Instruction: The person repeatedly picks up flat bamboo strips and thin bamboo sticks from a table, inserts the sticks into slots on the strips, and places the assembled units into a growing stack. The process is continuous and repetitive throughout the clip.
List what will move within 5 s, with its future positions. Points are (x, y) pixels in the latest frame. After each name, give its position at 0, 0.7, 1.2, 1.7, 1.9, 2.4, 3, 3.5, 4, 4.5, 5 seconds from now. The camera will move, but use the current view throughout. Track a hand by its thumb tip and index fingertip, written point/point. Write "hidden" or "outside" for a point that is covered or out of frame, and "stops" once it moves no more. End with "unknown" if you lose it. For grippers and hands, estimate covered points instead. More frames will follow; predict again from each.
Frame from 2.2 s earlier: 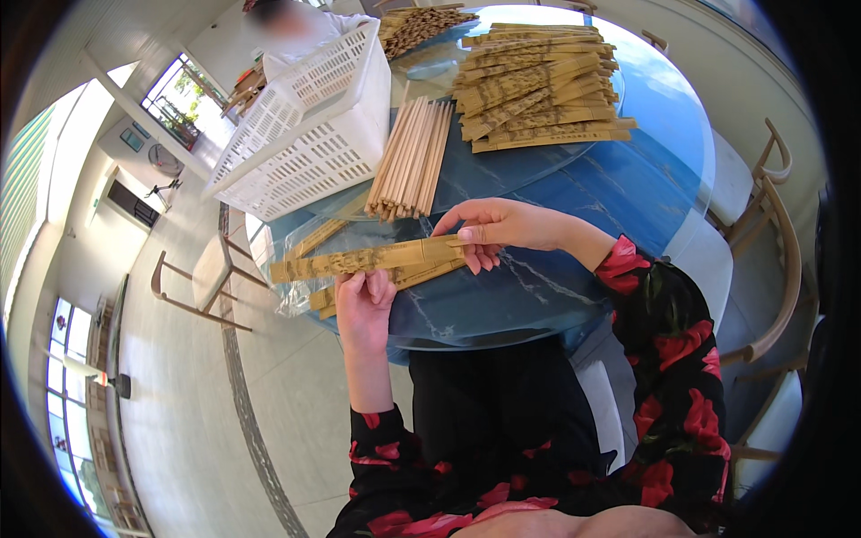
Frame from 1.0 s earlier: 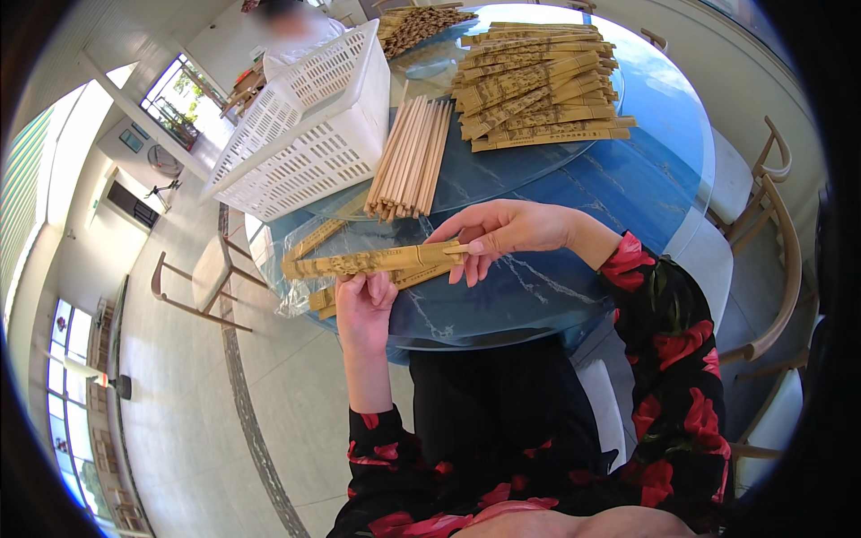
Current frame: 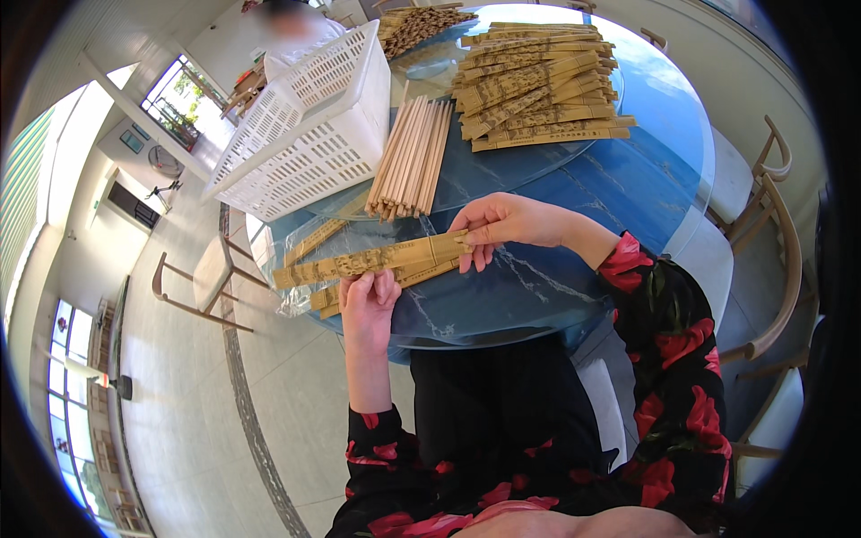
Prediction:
printed tan paper chopstick sleeve: (373, 260) (373, 256) (551, 62) (537, 61) hidden hidden hidden hidden hidden hidden hidden
printed tan paper chopstick sleeve: (402, 277) (402, 277) (402, 277) (402, 277) (402, 277) (402, 277) (407, 283) (409, 282) (409, 287) (410, 290) (407, 294)
left hand: (366, 273)/(369, 274) (377, 267)/(389, 271) (385, 267)/(392, 266) (393, 267)/(398, 268) (396, 269)/(399, 270) (409, 270)/(410, 268) (428, 268)/(421, 250) (429, 270)/(420, 254) (438, 270)/(427, 246) (445, 278)/(442, 242) (443, 279)/(440, 249)
right hand: (466, 237)/(450, 244) (457, 192)/(454, 207) (594, 56)/(589, 62) (570, 68)/(575, 47) (522, 98)/(518, 81) (439, 212)/(427, 202) (457, 242)/(454, 234) (459, 254)/(453, 244) (450, 251)/(452, 256) (453, 261)/(459, 263) (452, 264)/(461, 263)

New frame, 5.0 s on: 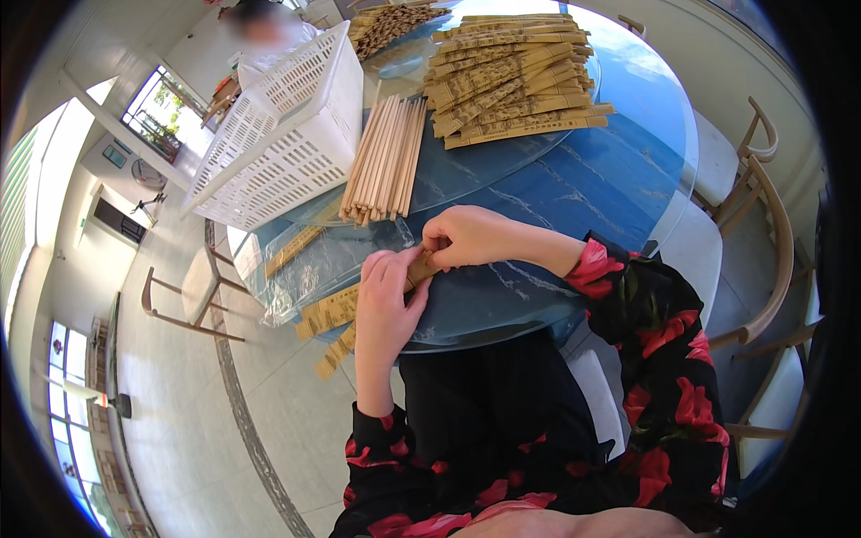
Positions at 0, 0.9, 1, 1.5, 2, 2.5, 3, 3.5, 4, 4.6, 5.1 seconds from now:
printed tan paper chopstick sleeve: (377, 304) (375, 305) (378, 303) (376, 303) (385, 297) (368, 237) (372, 274) (376, 285) (376, 286) (372, 287) (360, 290)
thin bamboo chopstick: hidden hidden hidden hidden hidden hidden hidden hidden hidden (409, 155) (453, 105)
left hand: (423, 280)/(418, 251) (419, 280)/(411, 255) (419, 278)/(412, 255) (416, 276)/(405, 249) (382, 324)/(370, 309) (352, 303)/(351, 290) (414, 259)/(407, 230) (428, 262)/(415, 233) (430, 258)/(418, 230) (422, 261)/(413, 232) (404, 263)/(393, 238)
right hand: (431, 265)/(441, 263) (425, 264)/(433, 260) (426, 265)/(434, 260) (427, 258)/(436, 254) (429, 241)/(438, 238) (424, 218)/(431, 219) (425, 235)/(431, 238) (427, 234)/(438, 235) (424, 194)/(420, 191) (417, 197)/(413, 195) (494, 73)/(504, 59)

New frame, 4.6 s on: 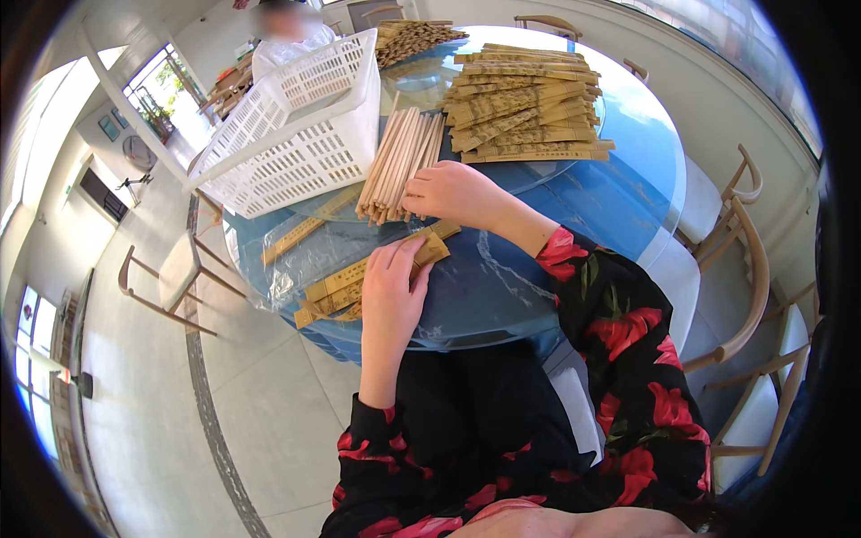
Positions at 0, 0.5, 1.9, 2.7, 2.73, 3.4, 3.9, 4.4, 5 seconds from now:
printed tan paper chopstick sleeve: (385, 282) (371, 285) (373, 291) (357, 323) (357, 323) (353, 318) (342, 309) (309, 236) (326, 259)
thin bamboo chopstick: (421, 165) (481, 123) (458, 192) (442, 213) (442, 213) (430, 224) (402, 273) (407, 217) (413, 253)
left hand: (425, 266)/(422, 237) (408, 266)/(401, 240) (411, 261)/(401, 235) (374, 255)/(375, 252) (375, 255)/(376, 253) (384, 256)/(380, 259) (393, 259)/(388, 260) (384, 257)/(377, 249) (386, 262)/(390, 264)
right hand: (424, 206)/(420, 204) (521, 100)/(531, 89) (515, 125)/(511, 133) (494, 144)/(490, 149) (494, 144)/(490, 148) (481, 148)/(481, 156) (439, 253)/(455, 263) (440, 206)/(458, 230) (425, 256)/(445, 271)

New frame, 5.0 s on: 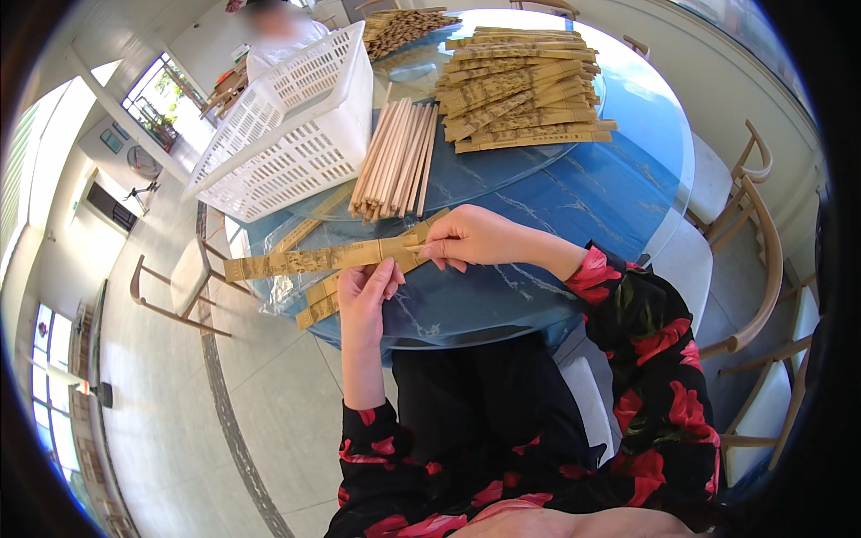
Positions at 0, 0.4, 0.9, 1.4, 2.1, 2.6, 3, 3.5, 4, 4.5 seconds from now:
printed tan paper chopstick sleeve: (323, 260) (326, 260) (330, 271) (332, 276) (327, 273) (335, 270) (339, 269) (335, 271) stops
thin bamboo chopstick: hidden hidden hidden hidden hidden (427, 159) (427, 159) (427, 156) (443, 135) (487, 119)
left hand: (384, 260)/(388, 261) (383, 262)/(389, 266) (395, 269)/(395, 265) (402, 272)/(399, 268) (389, 264)/(394, 269) (368, 261)/(370, 244) (357, 259)/(362, 246) (352, 260)/(355, 245) (351, 260)/(353, 244) (345, 262)/(347, 245)
right hand: (423, 251)/(445, 266) (424, 255)/(441, 266) (423, 253)/(413, 258) (426, 258)/(431, 266) (414, 235)/(413, 235) (419, 236)/(432, 242) (434, 201)/(422, 194) (426, 206)/(422, 204) (443, 154)/(444, 148) (557, 82)/(555, 79)

